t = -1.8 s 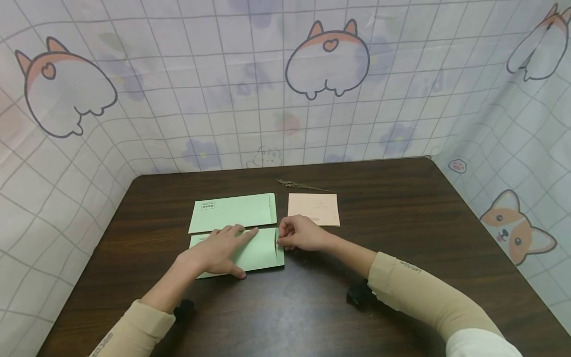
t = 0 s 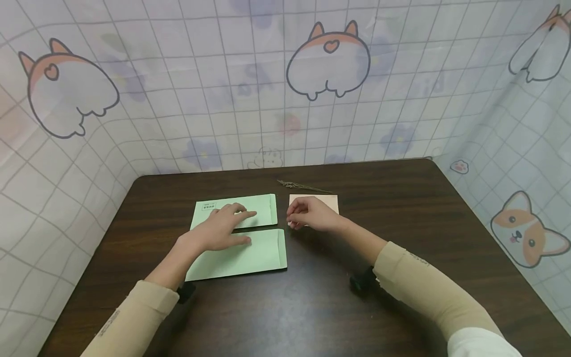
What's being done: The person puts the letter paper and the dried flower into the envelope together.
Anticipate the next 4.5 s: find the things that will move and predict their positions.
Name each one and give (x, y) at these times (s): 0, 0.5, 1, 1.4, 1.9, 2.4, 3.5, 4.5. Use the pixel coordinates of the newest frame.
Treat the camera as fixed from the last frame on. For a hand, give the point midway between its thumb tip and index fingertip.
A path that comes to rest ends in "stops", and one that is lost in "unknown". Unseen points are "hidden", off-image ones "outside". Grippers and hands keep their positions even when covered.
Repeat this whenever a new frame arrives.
left hand: (254, 225) (251, 210) stops
right hand: (288, 216) (280, 202) (271, 200) (271, 202) (271, 203) (273, 201) (276, 201) (314, 196)

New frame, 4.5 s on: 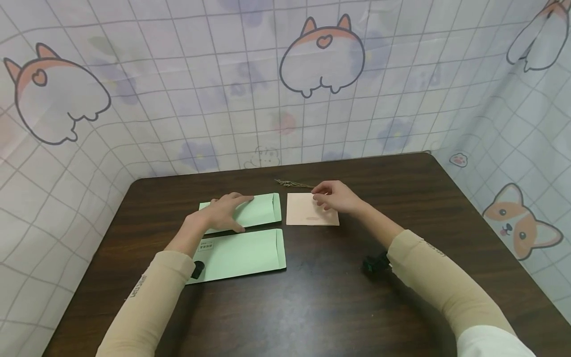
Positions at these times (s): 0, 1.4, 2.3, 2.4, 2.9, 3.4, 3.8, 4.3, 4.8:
pale pink letter paper: (312, 209) (313, 209) (311, 211) (314, 212) (314, 214) (316, 209) (311, 199) (301, 204) (298, 207)
right hand: (312, 195) (330, 198) (331, 198) (330, 198) (329, 196) (331, 192) (329, 186) (319, 189) (314, 191)

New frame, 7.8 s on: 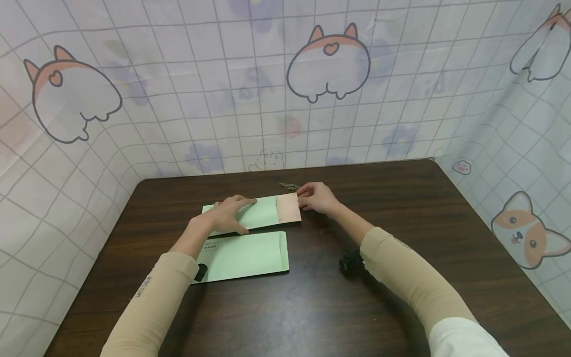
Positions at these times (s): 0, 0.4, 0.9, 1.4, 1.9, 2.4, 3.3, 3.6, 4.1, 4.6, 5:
dried flower sprig: (294, 186) (294, 186) (294, 186) (294, 186) (294, 186) (294, 186) (294, 186) (294, 186) (294, 186) (311, 189) (310, 189)
right hand: (296, 197) (293, 198) (289, 199) (286, 199) (283, 199) (280, 199) (284, 202) (297, 200) (325, 192) (331, 192) (331, 194)

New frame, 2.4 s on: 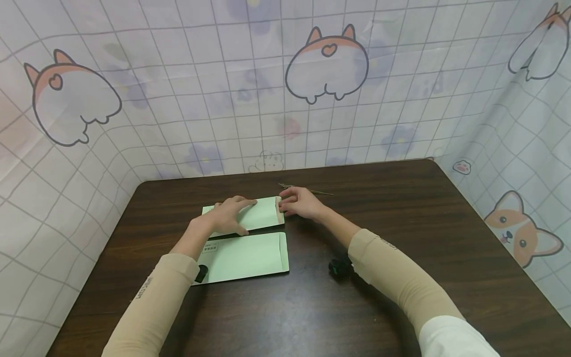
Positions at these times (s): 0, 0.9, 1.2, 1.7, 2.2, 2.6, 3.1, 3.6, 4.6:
dried flower sprig: (303, 188) (303, 188) (303, 188) (303, 188) (308, 189) (307, 190) (307, 191) (303, 196) (294, 207)
right hand: (280, 200) (284, 203) (297, 201) (324, 193) (330, 193) (330, 195) (333, 196) (330, 199) (320, 205)

